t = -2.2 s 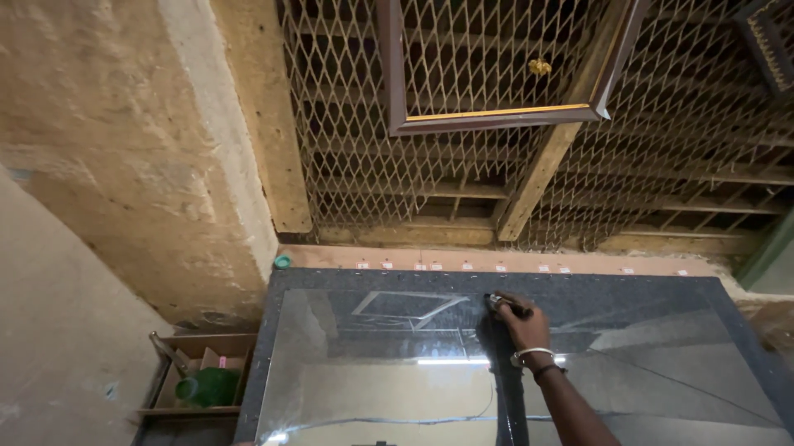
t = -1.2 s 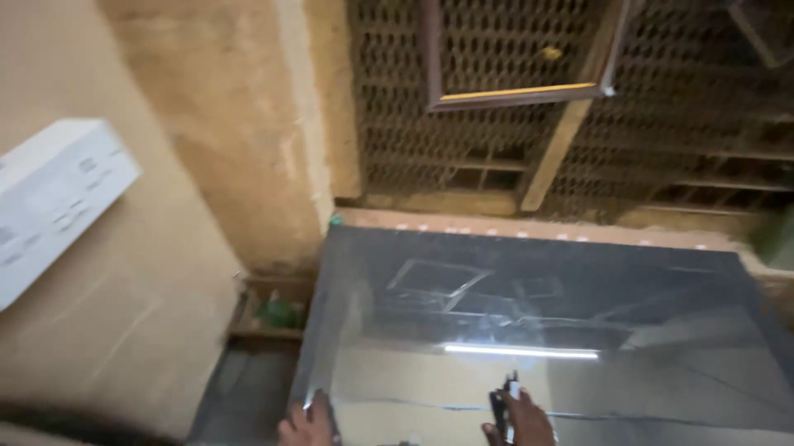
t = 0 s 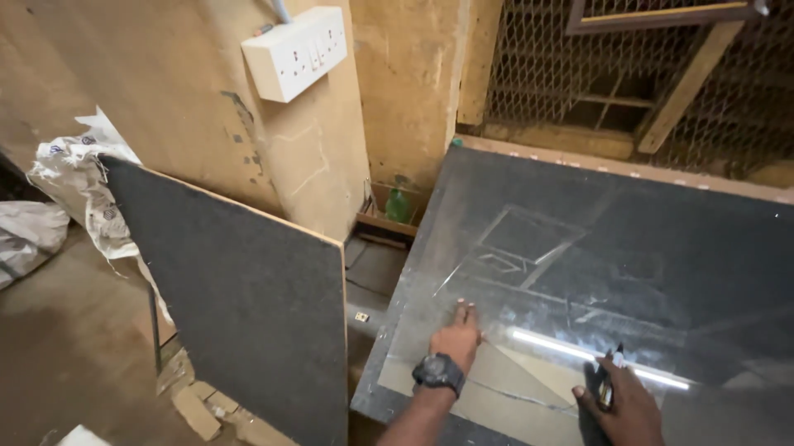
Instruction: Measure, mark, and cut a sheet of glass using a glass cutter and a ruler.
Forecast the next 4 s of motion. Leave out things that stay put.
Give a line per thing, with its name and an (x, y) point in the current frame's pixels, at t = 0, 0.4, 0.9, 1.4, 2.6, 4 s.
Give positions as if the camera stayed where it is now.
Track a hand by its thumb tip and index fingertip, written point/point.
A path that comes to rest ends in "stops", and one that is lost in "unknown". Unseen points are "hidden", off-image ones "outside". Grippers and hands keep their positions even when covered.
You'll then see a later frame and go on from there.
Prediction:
black and white marker pen: (612, 375) (613, 370) (592, 391) (586, 395) (646, 437) outside
smaller rectangular glass sheet: (550, 334) (549, 336) (523, 345) (520, 341) (513, 349) (509, 351)
left hand: (481, 333)/(473, 309) (478, 347)/(456, 320) (434, 398)/(423, 366) (391, 359)/(389, 348) (369, 350)/(368, 344) (391, 363)/(380, 361)
right hand: (578, 390)/(603, 358) (578, 382)/(607, 349) (562, 409)/(581, 368) (554, 414)/(576, 373) (619, 432)/(630, 410) outside/(623, 434)

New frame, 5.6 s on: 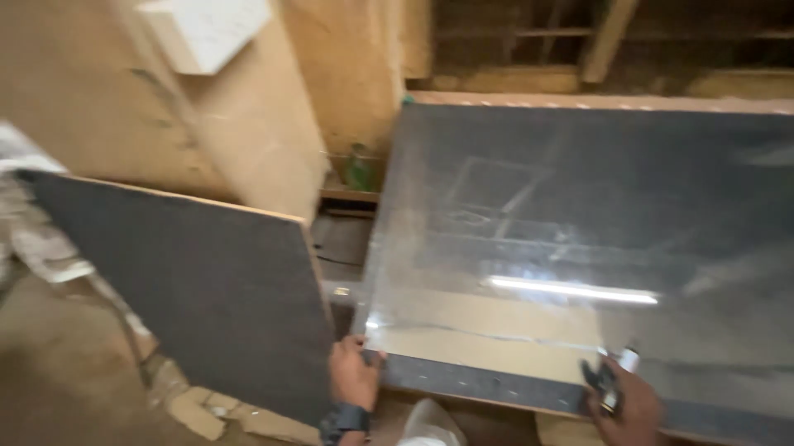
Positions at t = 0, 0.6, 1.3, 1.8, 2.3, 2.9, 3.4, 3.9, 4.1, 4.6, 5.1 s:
black and white marker pen: (620, 375) (629, 365) (676, 401) (655, 401) (637, 379) (607, 376) (609, 378) (609, 376) (610, 376) (659, 403) (651, 403)
left hand: (380, 351)/(362, 341) (373, 350)/(364, 345) (374, 344)/(360, 339) (359, 340)/(363, 335) (372, 339)/(366, 338) (366, 342)/(364, 339) (372, 348)/(363, 340) (372, 350)/(361, 339) (373, 350)/(361, 339) (379, 346)/(361, 339) (379, 347)/(361, 339)
right hand: (588, 386)/(604, 357) (589, 382)/(601, 350) (679, 395)/(671, 374) (640, 396)/(644, 376) (620, 381)/(623, 358) (590, 388)/(592, 360) (589, 383)/(598, 359) (590, 383)/(596, 357) (586, 381)/(597, 357) (647, 401)/(643, 382) (639, 402)/(635, 386)

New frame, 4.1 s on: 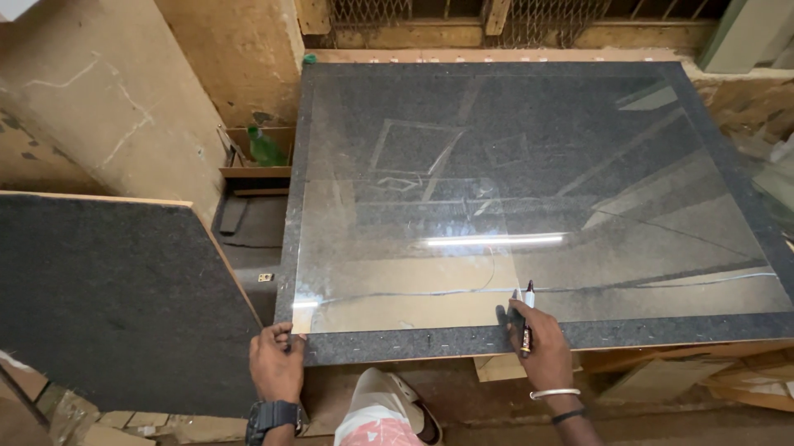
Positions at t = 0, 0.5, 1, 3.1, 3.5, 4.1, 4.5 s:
black and white marker pen: (527, 317) (569, 332) (562, 333) (590, 251) (595, 213) (610, 185) (624, 161)
smaller rectangular glass sheet: (406, 263) (405, 262) (405, 262) (502, 240) (525, 204) (553, 165) (563, 151)
left hand: (301, 336)/(286, 328) (307, 331)/(287, 327) (307, 332)/(286, 327) (413, 271)/(411, 257) (443, 224)/(440, 210) (463, 196)/(465, 182) (511, 172)/(484, 140)
right hand: (508, 326)/(516, 302) (559, 332)/(555, 317) (553, 335)/(549, 322) (556, 264)/(581, 236) (578, 224)/(584, 203) unknown

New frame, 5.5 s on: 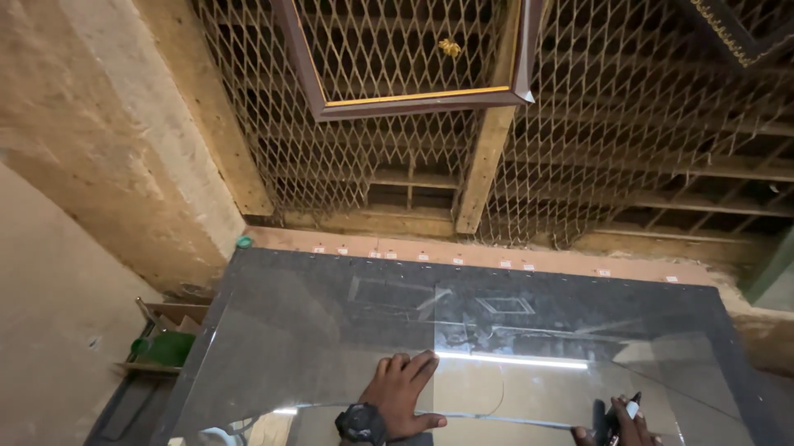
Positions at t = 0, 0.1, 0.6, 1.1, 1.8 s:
black and white marker pen: (627, 416) (630, 418) (631, 419) (630, 419) (627, 438)
right hand: (579, 426)/(619, 402) (579, 426)/(617, 402) (580, 430)/(618, 404) (582, 431)/(619, 407) (586, 445)/(624, 413)

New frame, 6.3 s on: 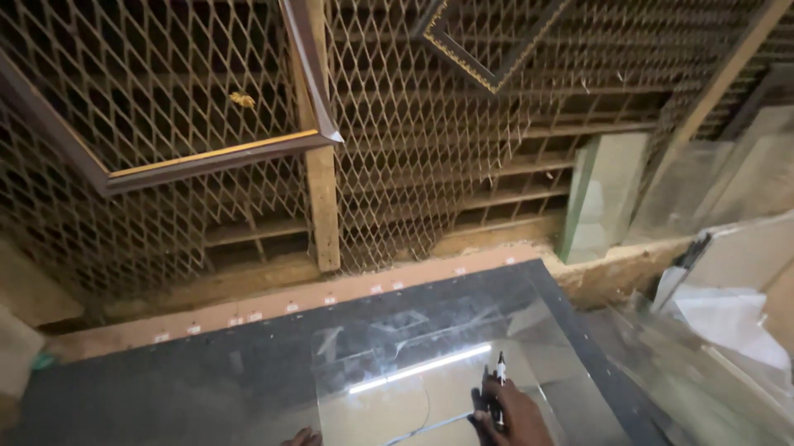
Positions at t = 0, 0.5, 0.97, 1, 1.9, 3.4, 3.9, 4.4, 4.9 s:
black and white marker pen: (499, 384) (517, 402) outside outside outside outside outside outside outside
smaller rectangular glass sheet: (428, 403) (453, 428) outside outside outside outside outside outside outside
right hand: (478, 413)/(487, 386) (481, 433)/(506, 389) outside outside outside outside outside outside outside

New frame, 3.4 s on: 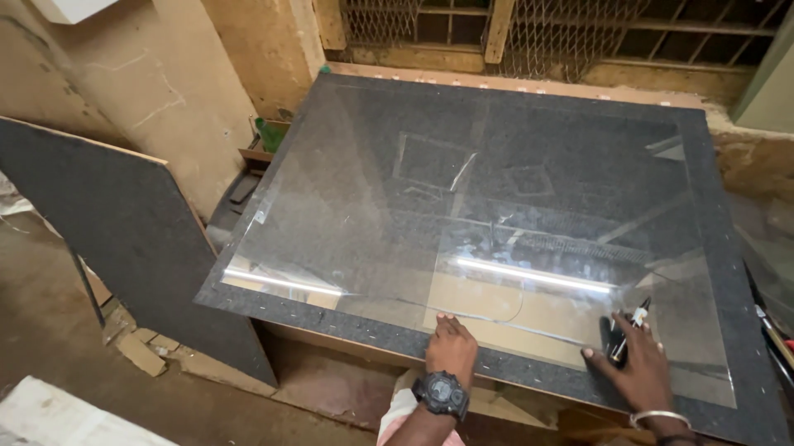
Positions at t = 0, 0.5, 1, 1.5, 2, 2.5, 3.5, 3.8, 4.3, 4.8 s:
left hand: (452, 337)/(446, 315) (430, 290)/(430, 281) (457, 298)/(442, 264) (455, 313)/(440, 277) (454, 317)/(440, 282) (402, 293)/(397, 279) (428, 321)/(431, 287) (430, 320)/(433, 281) (430, 314)/(430, 281) (426, 313)/(430, 278)
right hand: (586, 352)/(615, 316) (588, 345)/(626, 311) (580, 330)/(618, 302) (581, 343)/(618, 312) (583, 344)/(617, 313) (586, 347)/(619, 315) (585, 350)/(610, 322) (583, 345)/(610, 321) (585, 345)/(612, 322) (578, 346)/(607, 318)

